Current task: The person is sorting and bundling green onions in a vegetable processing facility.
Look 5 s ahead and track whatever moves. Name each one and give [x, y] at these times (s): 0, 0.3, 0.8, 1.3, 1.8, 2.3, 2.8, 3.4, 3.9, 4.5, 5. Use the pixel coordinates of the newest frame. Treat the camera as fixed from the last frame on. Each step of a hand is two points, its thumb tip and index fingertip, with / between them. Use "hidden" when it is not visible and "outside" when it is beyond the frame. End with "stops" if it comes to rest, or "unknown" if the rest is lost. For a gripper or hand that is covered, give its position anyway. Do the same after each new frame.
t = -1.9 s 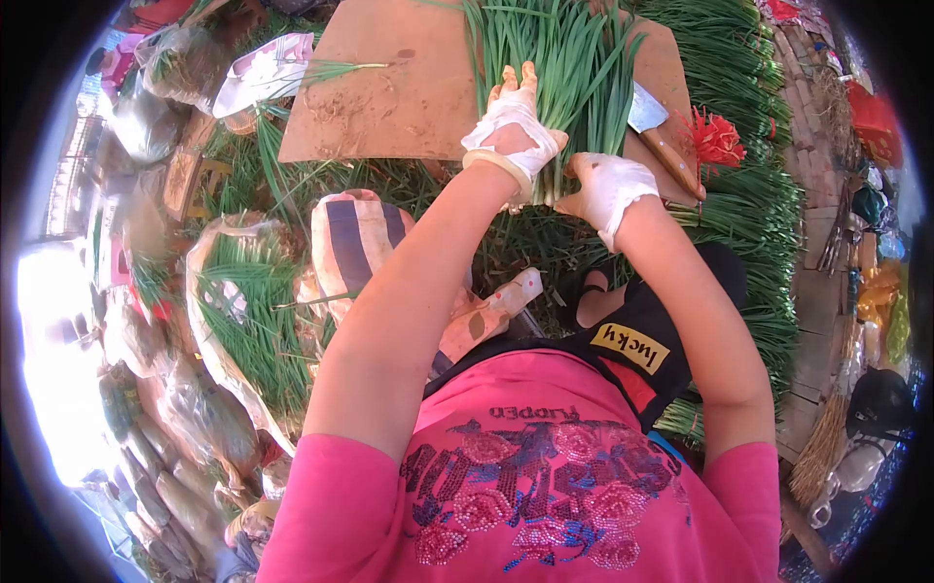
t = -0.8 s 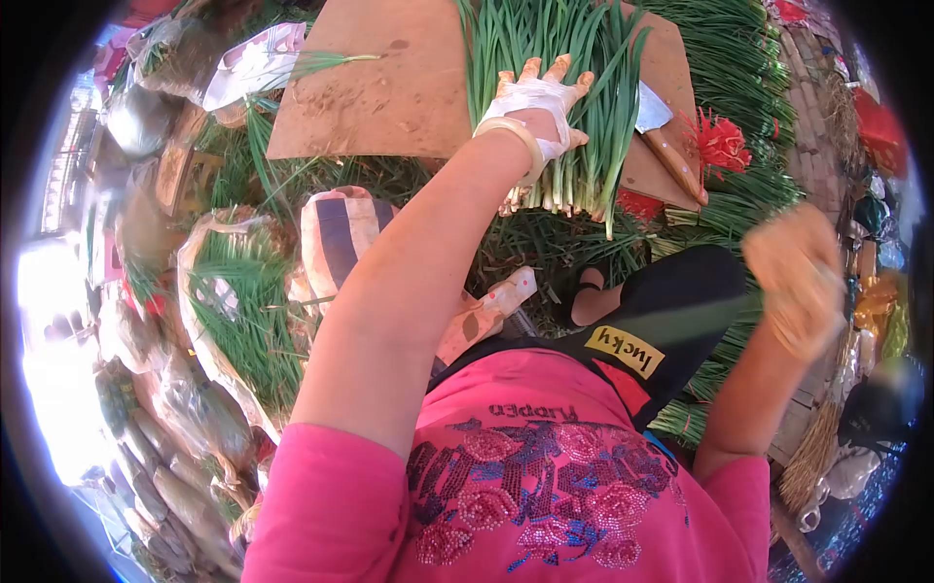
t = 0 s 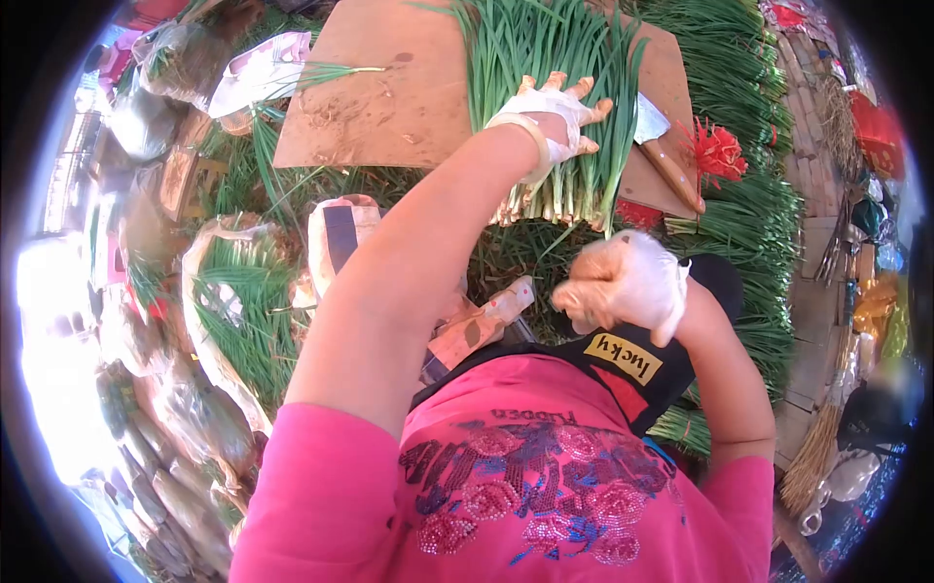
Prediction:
single leafy green onion: [330, 71] [330, 71] [330, 71] [330, 71] [330, 71] [330, 71] [330, 71] [340, 70] [344, 81] [536, 290] [657, 272]
left hand: [589, 145]/[607, 104] [550, 133]/[550, 58] [541, 141]/[538, 64] [513, 125]/[526, 56] [561, 142]/[551, 73] [547, 127]/[545, 56] [585, 189]/[560, 114] [329, 73]/[341, 44] [353, 101]/[350, 100] [523, 263]/[535, 259] [616, 304]/[601, 331]
right hand: [579, 311]/[582, 307] [559, 202]/[555, 191] [571, 192]/[570, 195] [576, 171]/[562, 161] [584, 173]/[586, 174] [591, 341]/[591, 329] [580, 181]/[587, 177] [618, 280]/[622, 278] [596, 247]/[572, 239] [572, 210]/[558, 215] [746, 156]/[700, 156]

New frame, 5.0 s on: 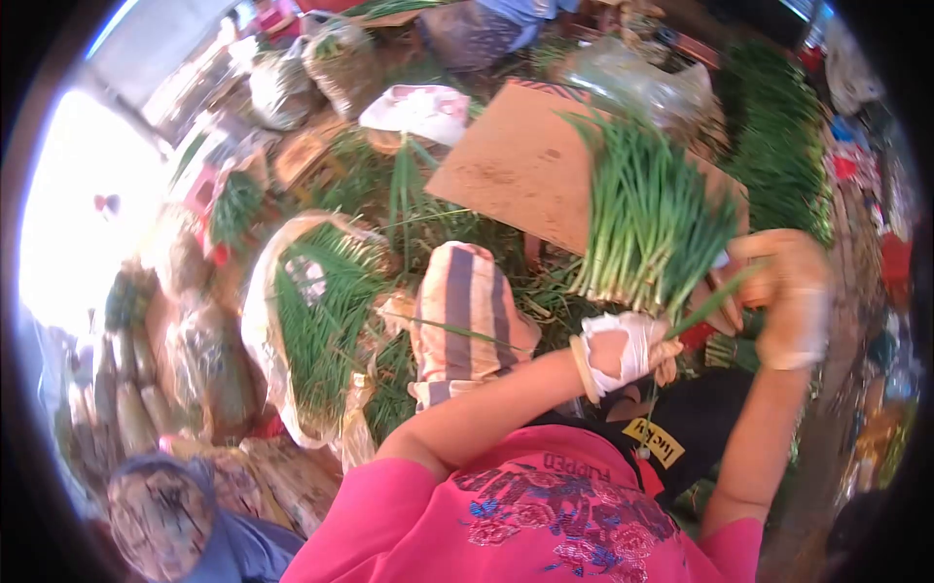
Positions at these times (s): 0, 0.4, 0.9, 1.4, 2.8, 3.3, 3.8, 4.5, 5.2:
single leafy green onion: [712, 303] [736, 131] hidden hidden hidden hidden hidden hidden hidden
crumpled pink-white wrapper: [305, 277] [305, 277] [305, 277] [305, 277] [305, 277] [305, 267] [253, 244] hidden hidden
left hand: [680, 343]/[663, 370] [559, 307]/[577, 322] [393, 216]/[369, 204] [507, 269]/[511, 262] [299, 321]/[283, 317] [329, 245]/[284, 250] [254, 256]/[244, 232] [357, 271]/[340, 248] [374, 297]/[361, 260]
right hand: [758, 242]/[738, 244] [790, 238]/[785, 207] [614, 374]/[597, 358] [606, 369]/[598, 362] [627, 375]/[618, 367] [619, 381]/[610, 374] [616, 380]/[611, 374] [605, 385]/[605, 376] [619, 387]/[612, 377]

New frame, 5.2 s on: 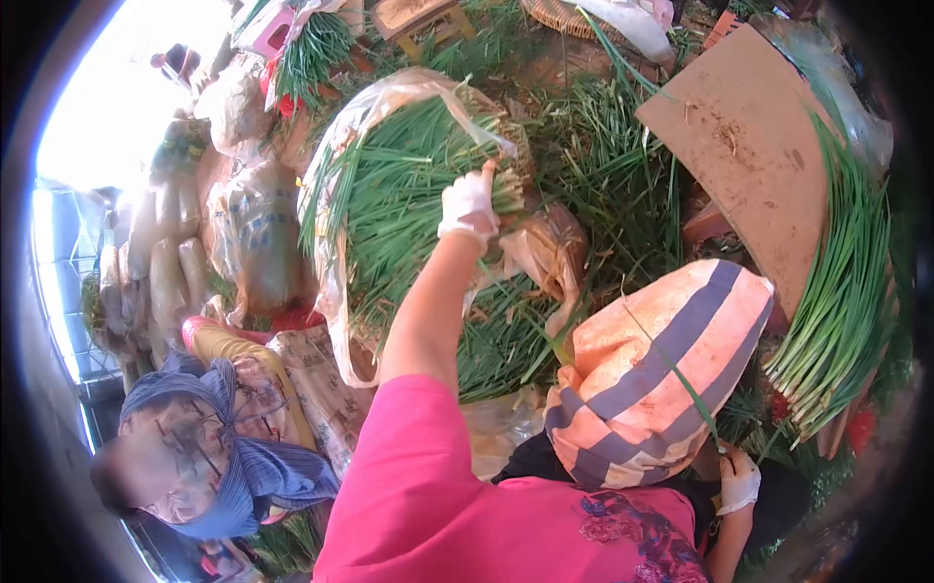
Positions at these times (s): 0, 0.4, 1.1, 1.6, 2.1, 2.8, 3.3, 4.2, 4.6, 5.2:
handful of green onions: [409, 197] [421, 188] [315, 231] [499, 161] [768, 177] hidden [756, 385] [462, 380] [424, 330] [450, 359]
left hand: [494, 222]/[488, 165] [404, 183]/[375, 162] [133, 266]/[145, 235] unknown
right hand: [725, 462]/[725, 447] [747, 462]/[745, 442] [784, 467]/[785, 442] [684, 392]/[765, 199] [822, 104]/[792, 44] unknown

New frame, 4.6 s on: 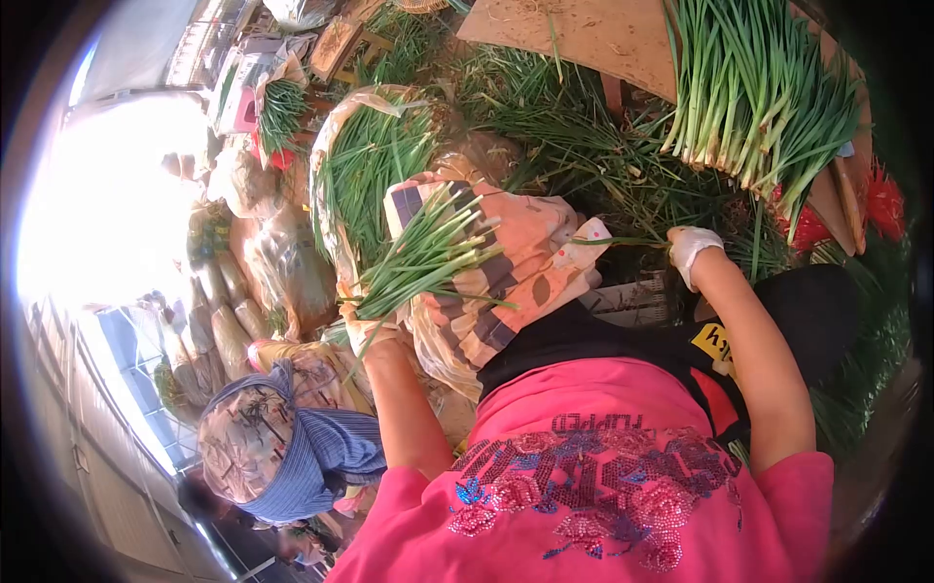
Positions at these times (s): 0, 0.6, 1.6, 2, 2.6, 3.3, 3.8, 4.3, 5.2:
handful of green onions: [412, 265] [428, 274] [380, 306] [356, 309] [346, 330] [400, 309] [417, 296] [431, 281] [387, 281]
left hand: [348, 292]/[348, 272] [348, 287]/[350, 270] [301, 320]/[314, 283] [306, 300]/[335, 277] [340, 309]/[369, 305] [333, 309]/[328, 292] [334, 292]/[335, 270] [365, 289]/[365, 272] [289, 291]/[289, 262]
right hand: [678, 257]/[673, 246] [636, 232]/[632, 228] [544, 267]/[544, 270] [455, 282]/[455, 276] [178, 363]/[152, 311] [491, 258]/[487, 232] [505, 308]/[492, 299] [544, 230]/[531, 189] [601, 212]/[599, 220]

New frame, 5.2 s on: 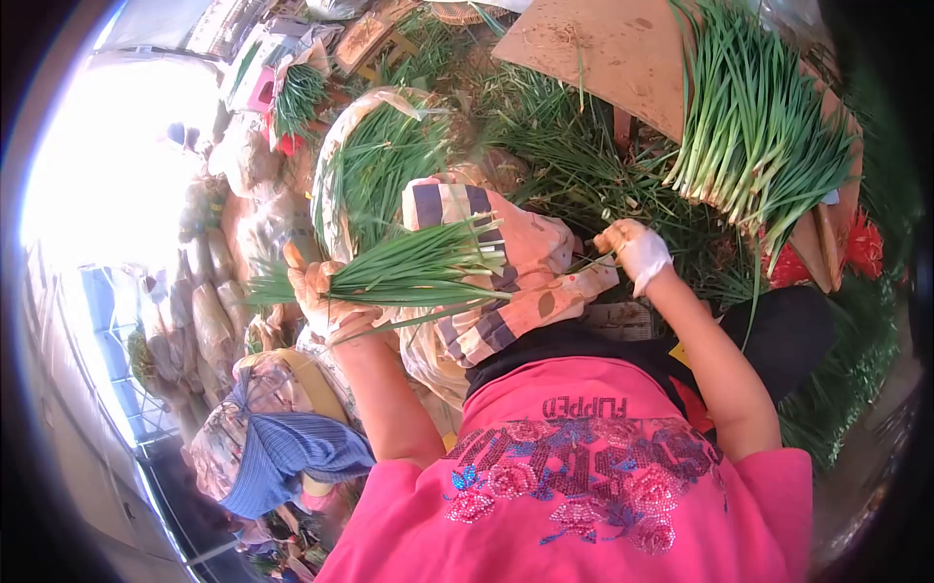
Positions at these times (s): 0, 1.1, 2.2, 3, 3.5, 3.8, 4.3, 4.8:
handful of green onions: [391, 273] [416, 268] [431, 249] [421, 256] [424, 262] [417, 226] [429, 221] [421, 208]
left hand: [294, 268]/[298, 239] [318, 249]/[316, 232] [317, 227]/[321, 199] [315, 228]/[315, 201] [325, 211]/[331, 190] [352, 159]/[380, 124] [356, 165]/[374, 122] [341, 154]/[352, 117]
right hand: [600, 235]/[596, 242] [656, 273]/[656, 257] [564, 284]/[558, 262] [625, 252]/[617, 233] [593, 249]/[598, 221] [511, 253]/[516, 156] [535, 245]/[529, 236] [594, 314]/[626, 201]

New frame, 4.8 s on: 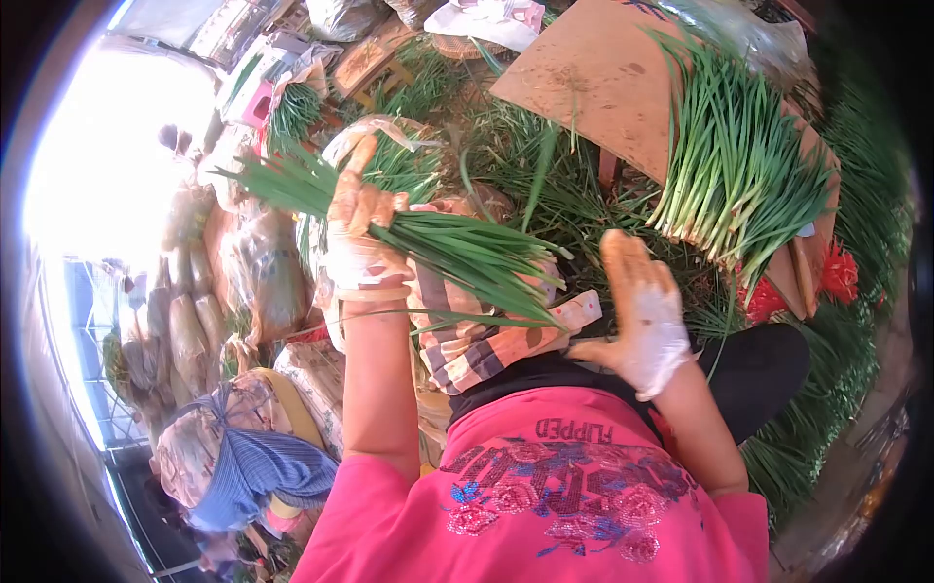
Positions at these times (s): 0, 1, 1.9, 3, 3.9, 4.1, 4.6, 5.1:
handful of green onions: [423, 238] [653, 237] [617, 202] [618, 170] [774, 156] [766, 168] hidden hidden
left hand: [352, 178]/[363, 143] [580, 313]/[599, 296] [601, 247]/[622, 248] [614, 230]/[611, 225] [771, 195]/[769, 196] [751, 207]/[756, 212] [629, 179]/[623, 165] [352, 313]/[362, 277]
right hand: [580, 344]/[614, 239] [652, 216]/[617, 180] [639, 264]/[649, 246] [630, 274]/[627, 243] [763, 336]/[748, 315] [806, 294]/[798, 268] [717, 164]/[706, 157] [712, 162]/[703, 151]

